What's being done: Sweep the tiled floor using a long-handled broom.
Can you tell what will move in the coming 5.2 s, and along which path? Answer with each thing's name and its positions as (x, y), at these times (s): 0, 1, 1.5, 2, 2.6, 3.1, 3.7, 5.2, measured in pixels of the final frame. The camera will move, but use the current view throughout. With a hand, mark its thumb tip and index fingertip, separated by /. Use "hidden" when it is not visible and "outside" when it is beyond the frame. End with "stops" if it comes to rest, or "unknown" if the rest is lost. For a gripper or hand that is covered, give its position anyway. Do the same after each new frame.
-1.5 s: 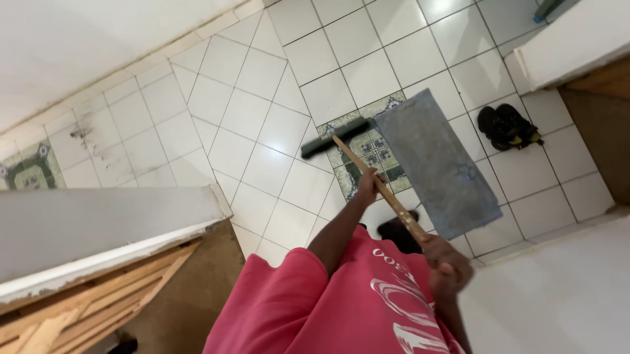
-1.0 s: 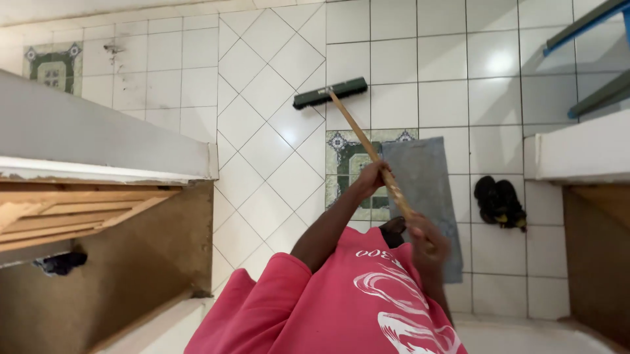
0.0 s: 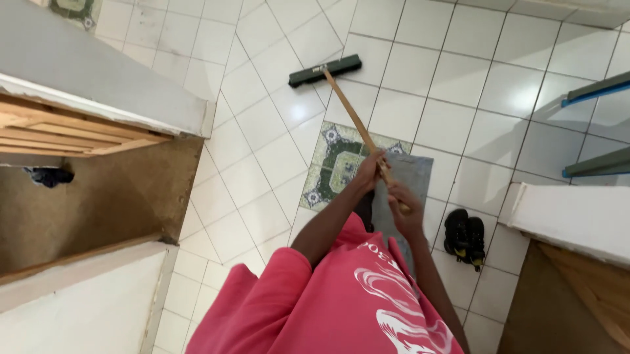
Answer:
long-handled broom with dark green head: (359, 126) (360, 72) (389, 25) (488, 56) (416, 9) outside outside outside
left hand: (385, 152)/(386, 160) (380, 91)/(384, 98) (408, 44)/(413, 48) (498, 61)/(500, 71) (443, 40)/(444, 46) outside outside outside
right hand: (392, 201)/(393, 196) (443, 92)/(436, 107) (522, 34)/(510, 45) outside outside/(547, 9) outside outside outside

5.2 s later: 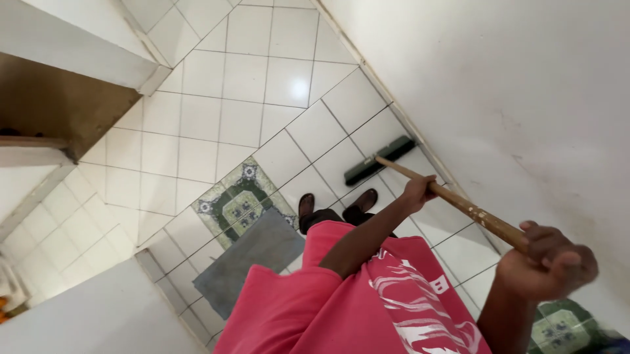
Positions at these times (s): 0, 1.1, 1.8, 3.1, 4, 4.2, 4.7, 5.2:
long-handled broom with dark green head: (406, 172) (419, 219) (454, 273) (505, 301) (408, 180) (389, 158) (405, 196) (443, 242)
left hand: (434, 174)/(434, 179) (418, 193)/(417, 203) (441, 245)/(440, 248) (474, 269)/(478, 274) (409, 173)/(414, 178) (398, 160)/(400, 163) (407, 166)/(410, 168) (415, 204)/(419, 208)
right hand: (570, 250)/(551, 262) (482, 310)/(460, 298) (513, 347)/(497, 339) (534, 349)/outside (523, 313)/(507, 302) (456, 252)/(449, 257) outside (621, 341)/(591, 312)

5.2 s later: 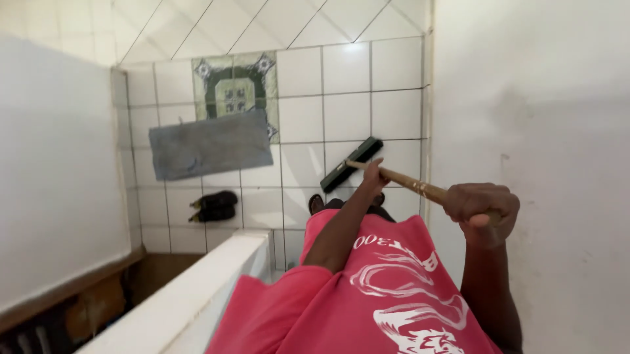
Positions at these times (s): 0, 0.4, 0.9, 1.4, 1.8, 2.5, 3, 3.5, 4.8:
long-handled broom with dark green head: (388, 174) (340, 139) (300, 85) (271, 104) (261, 116) (247, 2) outside outside outside
left hand: (383, 158)/(384, 166) (363, 138)/(361, 149) (328, 119)/(325, 120) (300, 95)/(303, 98) (291, 113)/(292, 115) (272, 37)/(280, 38) (283, 22)/(285, 31) (288, 10)/(288, 14) outside
right hand: (484, 225)/(473, 224) (390, 220)/(401, 225) (300, 155)/(310, 155) (220, 139)/(240, 153) (215, 148)/(227, 152) (204, 47)/(217, 54) outside outside outside

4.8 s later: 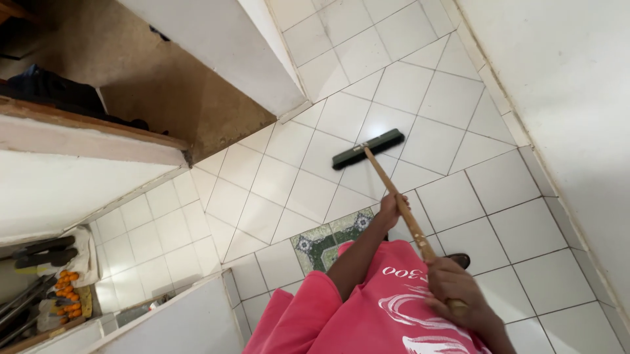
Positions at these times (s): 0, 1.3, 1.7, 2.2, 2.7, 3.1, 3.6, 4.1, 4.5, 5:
long-handled broom with dark green head: (386, 180) (447, 231) (441, 206) (438, 157) (519, 210) (605, 287) outside (604, 238) (609, 232) outside
left hand: (397, 189)/(403, 195) (444, 216)/(443, 223) (444, 205)/(445, 215) (442, 176)/(437, 178) (512, 212)/(514, 222) (591, 291)/(587, 302) outside (583, 247)/(578, 255) (592, 240)/(592, 249) (626, 291)/(622, 300)
right hand: (421, 296)/(439, 294) (509, 325)/(505, 329) (495, 304)/(487, 309) (430, 230)/(437, 236) outside outside outside outside outside outside

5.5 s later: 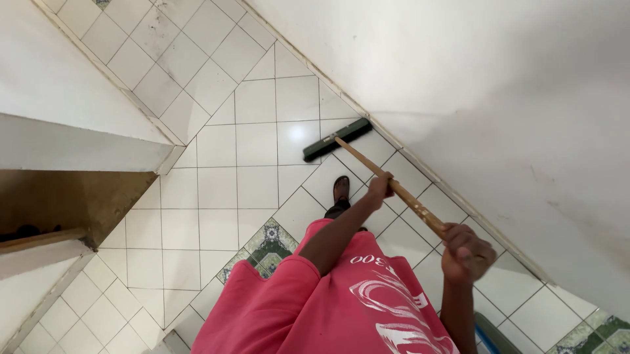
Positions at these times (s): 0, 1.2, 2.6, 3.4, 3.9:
long-handled broom with dark green head: (369, 164) (330, 118) (301, 69) (271, 48) (325, 107)
left hand: (391, 174)/(394, 180) (350, 120)/(355, 127) (322, 84)/(328, 88) (304, 70)/(312, 80) (347, 115)/(347, 123)
right hand: (460, 249)/(458, 259) (465, 159)/(445, 183) (388, 18)/(384, 63) (316, 65)/(321, 76) (478, 123)/(469, 155)

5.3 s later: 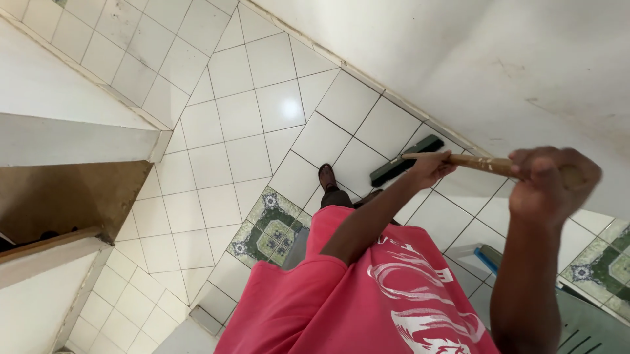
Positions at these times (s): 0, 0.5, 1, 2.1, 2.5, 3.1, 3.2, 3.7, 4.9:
long-handled broom with dark green head: (443, 158) (358, 120) (317, 113) (266, 68) (213, 3) (266, 25) (262, 22) outside outside
left hand: (450, 149)/(454, 156) (384, 129)/(387, 129) (350, 113)/(355, 116) (303, 80)/(313, 84) (257, 20)/(274, 19) (305, 34)/(310, 38) (300, 31)/(305, 35) (255, 6)/(261, 11) outside
right hand: (543, 162)/(543, 173) (445, 179)/(440, 187) (414, 177)/(408, 177) (309, 99)/(314, 108) (259, 18)/(262, 23) outside outside outside outside

